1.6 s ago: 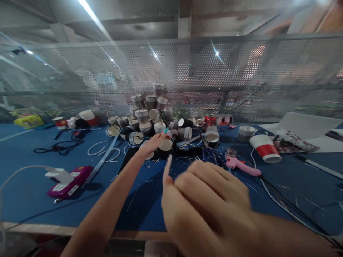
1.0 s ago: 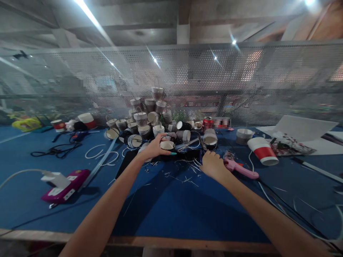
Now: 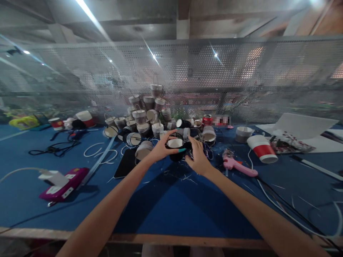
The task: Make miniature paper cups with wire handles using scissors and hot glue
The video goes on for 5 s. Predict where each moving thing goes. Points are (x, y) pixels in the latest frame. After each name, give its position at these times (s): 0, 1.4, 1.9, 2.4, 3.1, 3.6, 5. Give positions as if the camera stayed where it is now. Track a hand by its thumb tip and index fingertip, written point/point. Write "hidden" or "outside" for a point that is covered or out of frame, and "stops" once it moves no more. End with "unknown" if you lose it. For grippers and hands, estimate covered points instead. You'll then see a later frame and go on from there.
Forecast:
black paper cup with wire handle: (176, 147) (182, 161) (191, 169) (190, 175) (186, 180) (181, 178) (184, 177)
pink hot glue gun: (235, 165) (224, 146) (214, 158) (212, 159) (206, 163) (202, 168) (201, 164)
left hand: (181, 150)/(177, 130) (175, 156)/(181, 145) (177, 160)/(182, 147) (177, 164)/(188, 150) (187, 172)/(186, 148) (187, 171)/(189, 150) (185, 170)/(192, 155)
right hand: (188, 154)/(188, 137) (221, 152)/(219, 157) (209, 162)/(209, 165) (212, 166)/(211, 168) (201, 167)/(205, 172) (199, 172)/(205, 178) (197, 169)/(202, 176)

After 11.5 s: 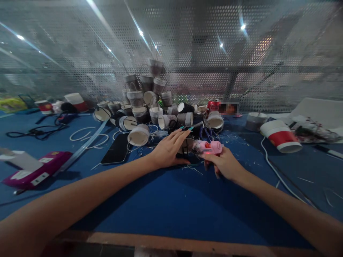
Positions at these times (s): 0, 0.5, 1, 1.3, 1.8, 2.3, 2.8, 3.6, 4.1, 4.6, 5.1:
black paper cup with wire handle: (186, 148) (183, 145) (182, 142) (181, 142) (181, 144) stops
pink hot glue gun: (210, 148) (227, 145) (240, 150) (247, 152) stops
left hand: (190, 165)/(191, 132) (179, 159)/(185, 131) (181, 157)/(184, 132) (181, 159)/(181, 133) (181, 159)/(182, 134) (182, 159)/(182, 135) stops
right hand: (202, 155)/(208, 164) (233, 154)/(238, 158) unknown

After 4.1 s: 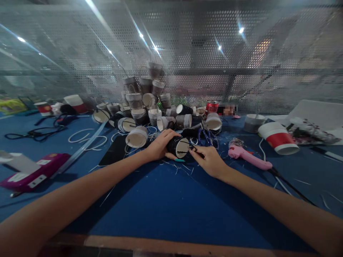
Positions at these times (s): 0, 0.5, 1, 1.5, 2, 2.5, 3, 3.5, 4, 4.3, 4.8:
black paper cup with wire handle: (180, 147) (180, 148) (180, 148) (181, 147) (178, 141) (180, 140) (185, 145) (182, 137) (183, 145) (181, 143) (182, 143)
left hand: (180, 161)/(181, 137) (180, 162)/(182, 138) (180, 162)/(182, 138) (179, 160)/(181, 137) (177, 155)/(176, 131) (180, 147)/(179, 130) (186, 164)/(184, 132) (185, 153)/(179, 124) (187, 164)/(182, 130) (182, 152)/(181, 127) (180, 153)/(182, 132)
right hand: (191, 151)/(198, 160) (191, 153)/(197, 161) (192, 155)/(197, 161) (190, 154)/(198, 158) (195, 154)/(198, 147) (189, 159)/(192, 140) (188, 158)/(185, 142) (196, 150)/(192, 136) (192, 154)/(185, 136) (198, 150)/(192, 137) (189, 154)/(192, 157)

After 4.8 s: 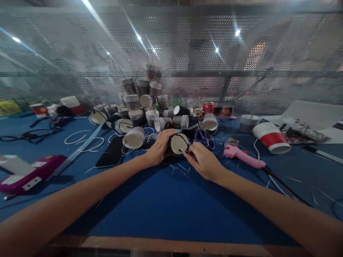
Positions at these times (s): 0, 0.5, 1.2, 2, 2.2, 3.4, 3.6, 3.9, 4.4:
black paper cup with wire handle: (178, 143) (179, 145) (180, 146) (180, 146) (180, 147) (173, 137) (174, 138) (173, 140) (175, 146)
pink hot glue gun: (239, 153) (239, 153) (239, 153) (239, 153) (239, 153) (239, 153) (239, 153) (230, 149) (226, 133)
left hand: (177, 153)/(179, 133) (178, 156)/(180, 132) (179, 157)/(181, 135) (179, 156)/(181, 135) (179, 156)/(182, 135) (176, 149)/(171, 127) (176, 150)/(173, 127) (175, 148)/(175, 128) (175, 155)/(180, 134)
right hand: (185, 154)/(189, 157) (187, 153)/(189, 161) (188, 153)/(190, 165) (187, 153)/(189, 166) (186, 154)/(189, 167) (194, 149)/(195, 153) (202, 148)/(202, 143) (233, 150)/(234, 149) (221, 137)/(226, 143)

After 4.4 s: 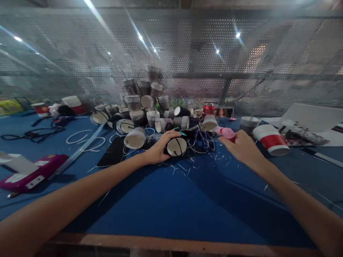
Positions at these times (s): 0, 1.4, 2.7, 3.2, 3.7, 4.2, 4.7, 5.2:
black paper cup with wire handle: (176, 146) (178, 154) stops
pink hot glue gun: (226, 134) (199, 152) stops
left hand: (176, 155)/(181, 135) (182, 166)/(184, 143) stops
right hand: (221, 139)/(225, 144) (198, 163)/(205, 167) (199, 165)/(208, 170) (201, 166)/(207, 170) (201, 166)/(203, 169) (201, 165)/(206, 171) (200, 164)/(202, 168) (200, 165)/(203, 170)

